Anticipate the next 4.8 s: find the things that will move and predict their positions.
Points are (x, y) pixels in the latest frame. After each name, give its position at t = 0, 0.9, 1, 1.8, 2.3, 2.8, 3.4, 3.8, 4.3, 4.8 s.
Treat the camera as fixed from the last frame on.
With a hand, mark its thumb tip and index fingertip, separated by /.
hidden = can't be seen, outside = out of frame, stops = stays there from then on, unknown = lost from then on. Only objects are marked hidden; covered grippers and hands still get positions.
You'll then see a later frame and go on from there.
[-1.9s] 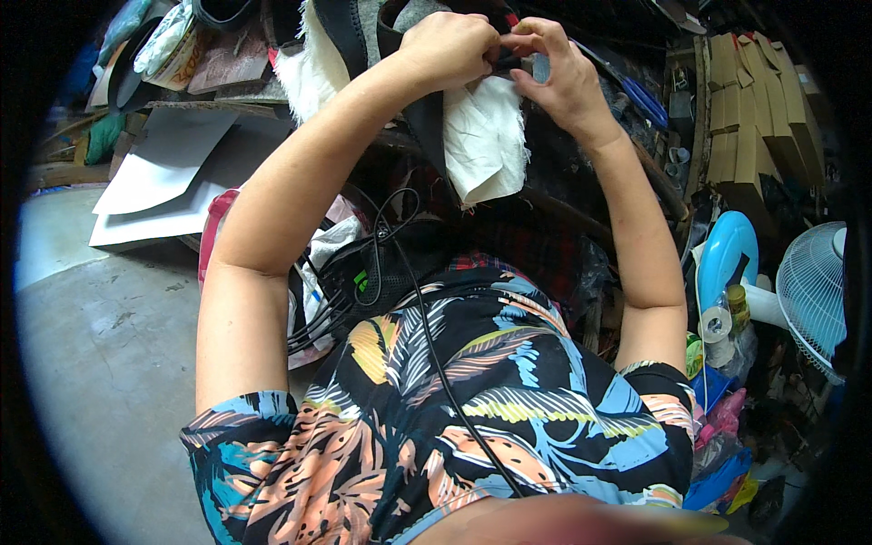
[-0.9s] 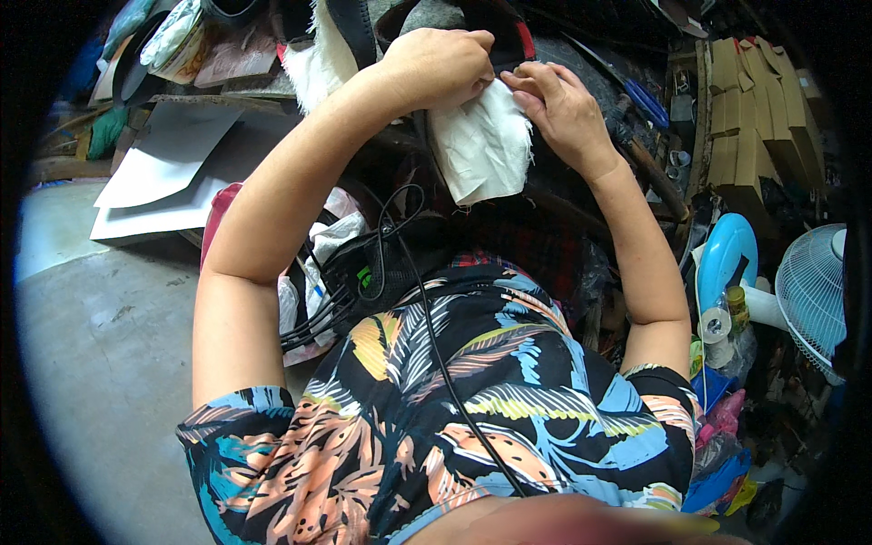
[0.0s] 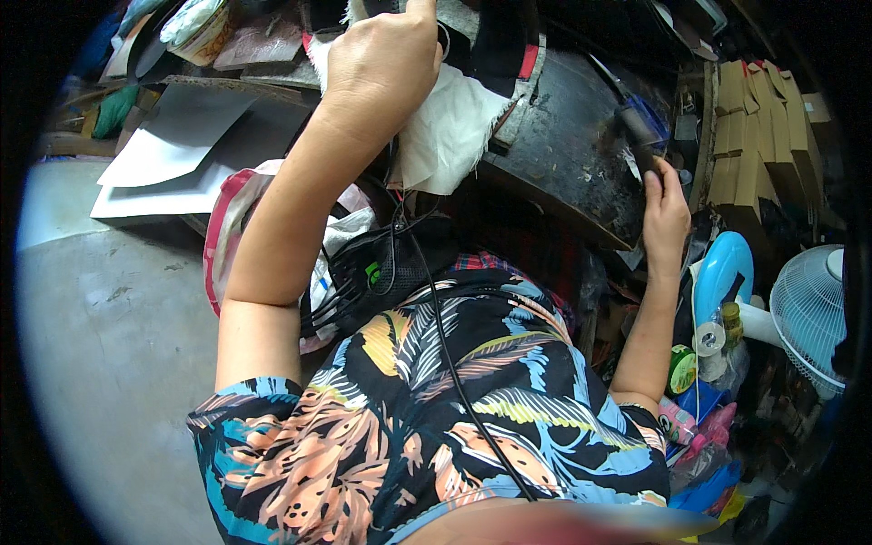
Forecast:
black shoe upper with white lining: (456, 82) (460, 81) (465, 80) (473, 86) (520, 110) (521, 82) (515, 78) (506, 81) (502, 83) (506, 65)
wooden-handled hammer: (643, 150) (583, 79) (634, 69) (559, 90) (596, 95) (558, 81) (564, 85) (580, 71) (552, 92) (522, 111)
left hand: (414, 45)/outside (430, 37)/outside (431, 38)/outside (456, 25)/outside (452, 88)/(454, 42) (468, 66)/(493, 17) (464, 102)/(489, 78) (461, 116)/(468, 103) (444, 103)/(461, 72) (429, 90)/(441, 43)
right hand: (646, 170)/(658, 156) (587, 105)/(594, 74) (624, 101)/(625, 67) (565, 106)/(571, 79) (601, 110)/(607, 81) (565, 97)/(575, 70) (569, 102)/(578, 76) (575, 98)/(585, 64) (559, 111)/(568, 74) (527, 129)/(533, 99)

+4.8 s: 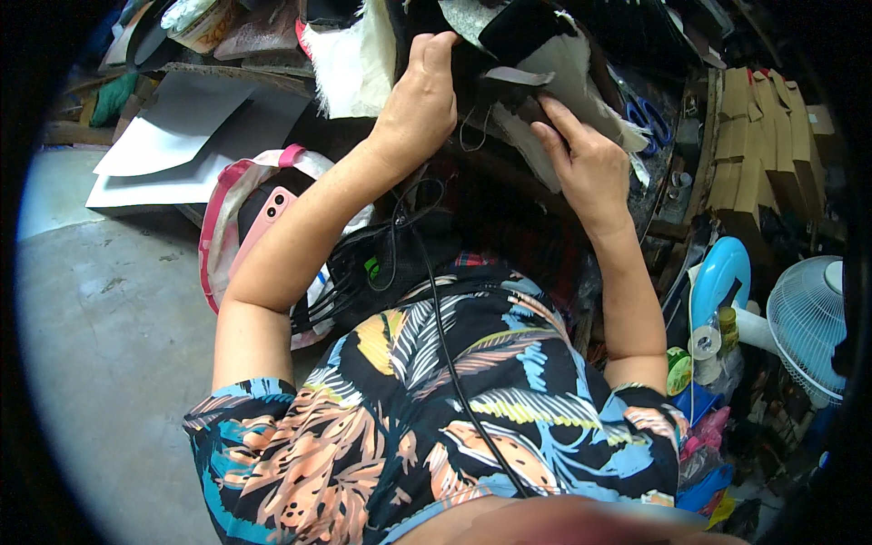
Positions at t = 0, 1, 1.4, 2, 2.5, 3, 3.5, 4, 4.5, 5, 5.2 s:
black shoe upper with white lining: (515, 61) (507, 84) (517, 72) (572, 88) (553, 162) (521, 111) (522, 117) (528, 114) (509, 108) (518, 111) (525, 114)
wooden-handled hammer: (531, 109) (623, 89) (626, 152) (658, 171) hidden hidden hidden hidden hidden hidden hidden
left hand: (435, 83)/(449, 36) (440, 83)/(448, 39) (476, 129)/(495, 70) (534, 108)/(549, 108) (483, 165)/(503, 173) (467, 108)/(484, 92) (518, 122)/(547, 104) (549, 197)/(575, 176) (481, 105)/(481, 49) (441, 171)/(498, 135) (470, 141)/(520, 128)
right hand: (533, 126)/(540, 97) (598, 119)/(615, 81) (629, 178)/(628, 147) (646, 169)/(664, 146) (678, 252)/(592, 198) (608, 142)/(584, 115) (602, 137)/(601, 124) (589, 113)/(585, 95) (580, 117)/(552, 90) (589, 122)/(556, 101) (590, 135)/(566, 114)

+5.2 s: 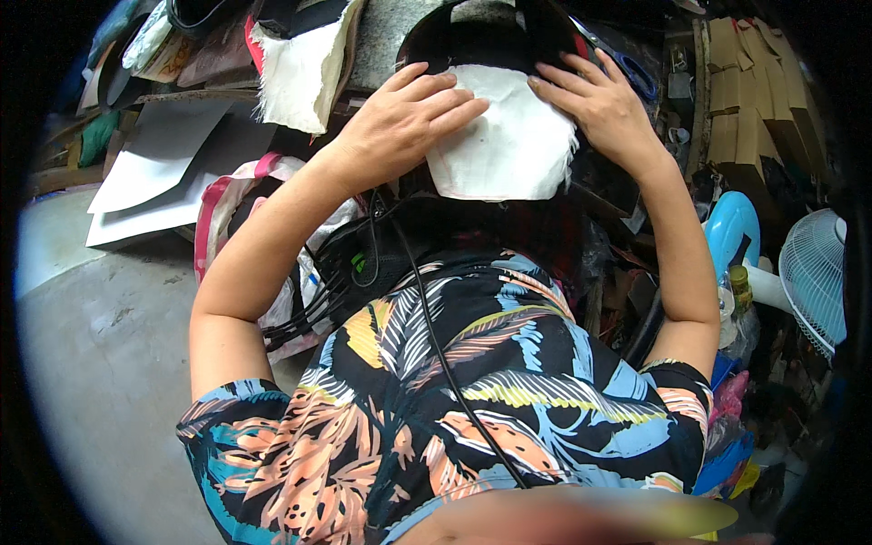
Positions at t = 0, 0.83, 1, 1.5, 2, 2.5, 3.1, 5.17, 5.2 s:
black shoe upper with white lining: (493, 84) (497, 89) (471, 110) (449, 92) (404, 84) (418, 89) (419, 96) (408, 148) (408, 150)
blue-handled scissors: (624, 65) (624, 65) (606, 55) (607, 58) (607, 36) (651, 29) (575, 101) (610, 129) (609, 131)
left hand: (439, 121)/(487, 100) (449, 26)/outside (430, 49)/(434, 4) (398, 25)/outside (347, 36)/outside (356, 43)/outside (335, 38)/outside (374, 92)/(434, 32) (373, 92)/(435, 34)
right hand: (568, 97)/(539, 78) (582, 61)/(589, 42) (623, 78)/(628, 62) (629, 97)/(628, 69) (631, 69)/(641, 45) (609, 21)/(609, 12) (560, 141)/(544, 101) (591, 201)/(615, 132) (593, 200)/(618, 133)

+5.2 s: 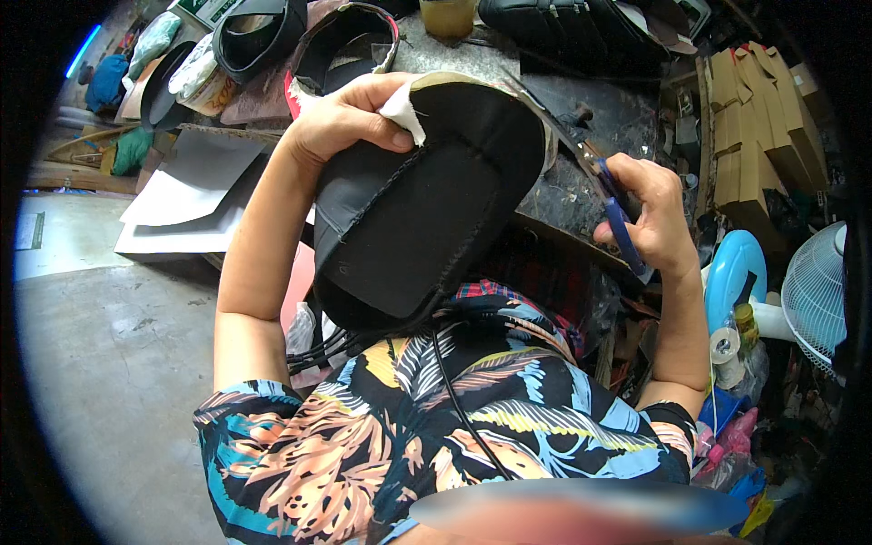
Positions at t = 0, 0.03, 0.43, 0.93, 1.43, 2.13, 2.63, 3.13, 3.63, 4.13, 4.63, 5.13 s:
black shoe upper with white lining: (422, 198) (422, 199) (435, 208) (471, 173) (405, 163) (399, 182) (407, 184) (404, 187) (412, 185) (423, 184) (422, 193) (428, 204)
blue-handled scissors: (597, 177) (596, 178) (633, 125) (662, 106) (611, 138) (611, 185) (610, 186) (609, 187) (603, 182) (602, 183) (604, 203) (564, 202)
left hand: (395, 148)/(446, 96) (395, 148)/(447, 98) (420, 162)/(484, 114) (409, 153)/(439, 120) (329, 148)/(411, 79) (336, 173)/(418, 112) (330, 176)/(417, 121) (335, 174)/(408, 119) (355, 173)/(415, 123) (379, 194)/(418, 171) (372, 206)/(416, 173) (387, 205)/(420, 173)
right hand: (580, 243)/(605, 179) (582, 242)/(608, 180) (599, 183)/(595, 142) (607, 132)/(612, 110) (600, 182)/(621, 129) (611, 226)/(634, 189) (615, 234)/(635, 202) (620, 235)/(640, 209) (613, 225)/(633, 206) (612, 228)/(628, 204) (639, 236)/(626, 230) (583, 247)/(598, 227)

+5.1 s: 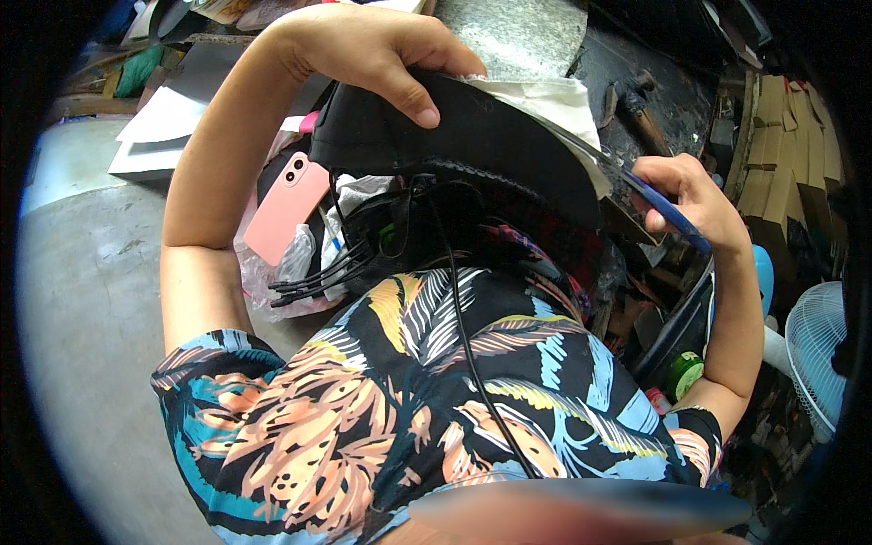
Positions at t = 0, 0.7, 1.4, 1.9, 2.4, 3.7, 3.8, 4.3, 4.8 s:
black shoe upper with white lining: (463, 140) (465, 157) (448, 86) (449, 84) outside outside outside hidden hidden
blue-handled scissors: (620, 172) (610, 173) (676, 135) (666, 103) (708, 108) (678, 108) stops
left hand: (425, 130)/(465, 102) (452, 127)/(462, 117) (373, 39)/outside (383, 30)/outside unknown
right hand: (635, 225)/(647, 207) (608, 210)/(632, 179) (654, 181)/(665, 144) (654, 130)/(660, 124) (695, 116)/(704, 126) (691, 135)/(704, 121) (691, 135)/(703, 122) (697, 116)/(711, 102) (510, 42)/(496, 3)

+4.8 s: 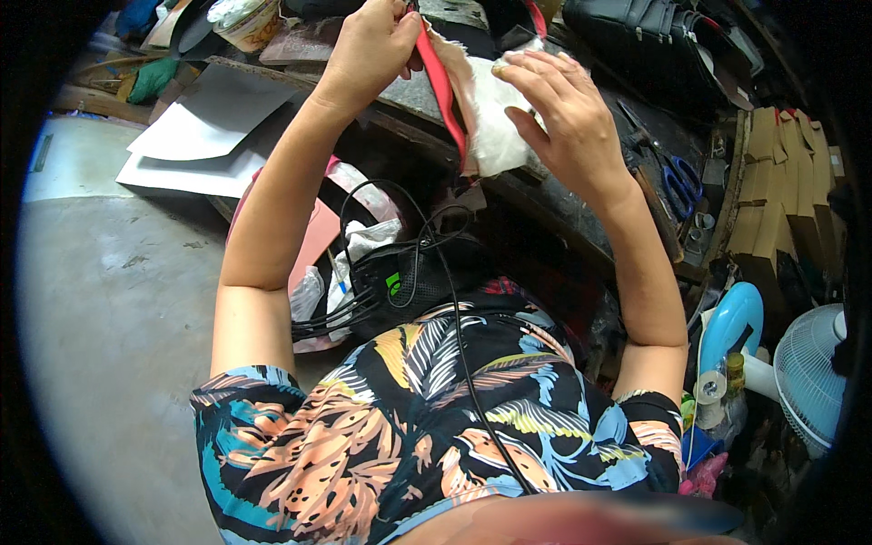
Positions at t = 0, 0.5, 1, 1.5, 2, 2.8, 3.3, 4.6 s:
red-trimmed shoe upper with white lining: (474, 75) (502, 130) (488, 79) (485, 79) (489, 81) (486, 77) (489, 75) (496, 89)
wooden-handled hammer: (654, 204) (654, 204) (654, 204) (654, 204) (654, 204) (654, 204) (648, 174) (588, 75)
left hand: (403, 10)/outside (527, 79)/(568, 57) (507, 106)/(517, 77) (511, 119)/(527, 92) (510, 120)/(520, 93) (509, 120)/(524, 94) (508, 119)/(520, 97) (456, 65)/(440, 23)
right hand: (515, 107)/(505, 71) (529, 129)/(531, 111) (525, 129)/(530, 106) (537, 82)/(537, 52) (527, 75)/(530, 65) (549, 99)/(542, 86) (646, 187)/(662, 164) (581, 93)/(581, 58)

